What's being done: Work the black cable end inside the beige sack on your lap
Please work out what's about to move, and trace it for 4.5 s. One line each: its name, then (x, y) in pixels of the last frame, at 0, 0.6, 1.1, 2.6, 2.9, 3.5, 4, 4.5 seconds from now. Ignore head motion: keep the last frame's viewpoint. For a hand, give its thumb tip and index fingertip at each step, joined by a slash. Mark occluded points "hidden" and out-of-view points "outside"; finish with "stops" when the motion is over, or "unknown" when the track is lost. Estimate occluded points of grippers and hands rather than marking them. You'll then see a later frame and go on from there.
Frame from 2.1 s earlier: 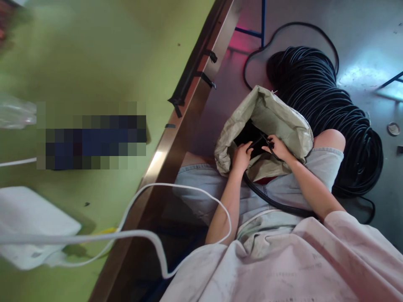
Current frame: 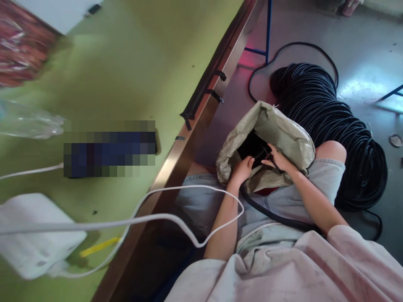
left hand: (252, 160)/(255, 160) (252, 158)/(254, 153) (254, 156)/(258, 151) (248, 154)/(251, 150) (250, 154)/(255, 158) (252, 156)/(253, 167) (258, 159)/(257, 155) (255, 158)/(256, 154)

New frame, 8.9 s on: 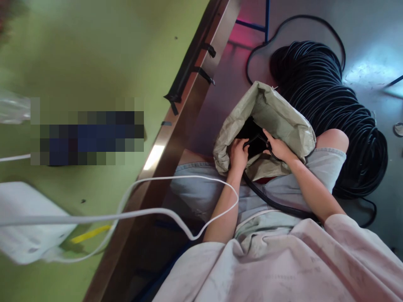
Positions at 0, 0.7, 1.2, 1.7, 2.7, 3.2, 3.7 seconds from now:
left hand: (246, 146)/(250, 141) (250, 145)/(250, 141) (253, 143)/(257, 147) (246, 144)/(251, 148) (250, 147)/(250, 142) stops
right hand: (265, 152)/(264, 129) (259, 146)/(268, 128) unknown

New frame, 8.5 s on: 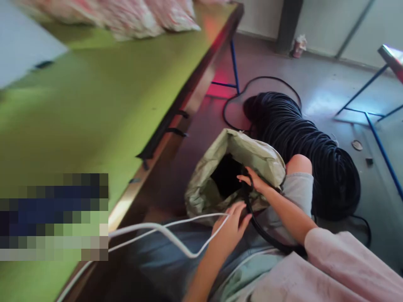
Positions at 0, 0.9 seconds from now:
black corrugated cable sleeve: (261, 231) (229, 215)
left hand: (246, 208)/(248, 202) (207, 174)/(214, 160)

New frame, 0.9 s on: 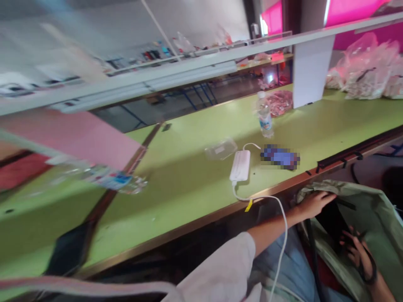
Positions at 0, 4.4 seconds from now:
black corrugated cable sleeve: (312, 252) outside
black-handled scissors: (360, 252) (350, 247)
left hand: (324, 203)/(337, 198) outside
right hand: (351, 235)/(347, 227) (338, 235)/(339, 230)

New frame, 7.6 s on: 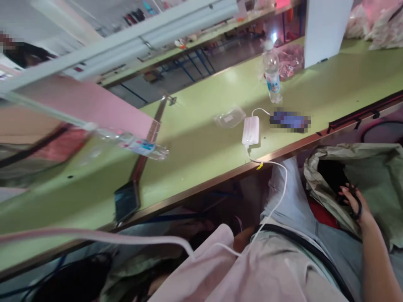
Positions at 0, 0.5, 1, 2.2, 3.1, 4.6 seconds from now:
black corrugated cable sleeve: hidden (275, 250) (313, 194) (307, 171) (297, 165) (297, 161)
black-handled scissors: (351, 199) (348, 192) hidden (347, 193) (360, 197) (344, 192)

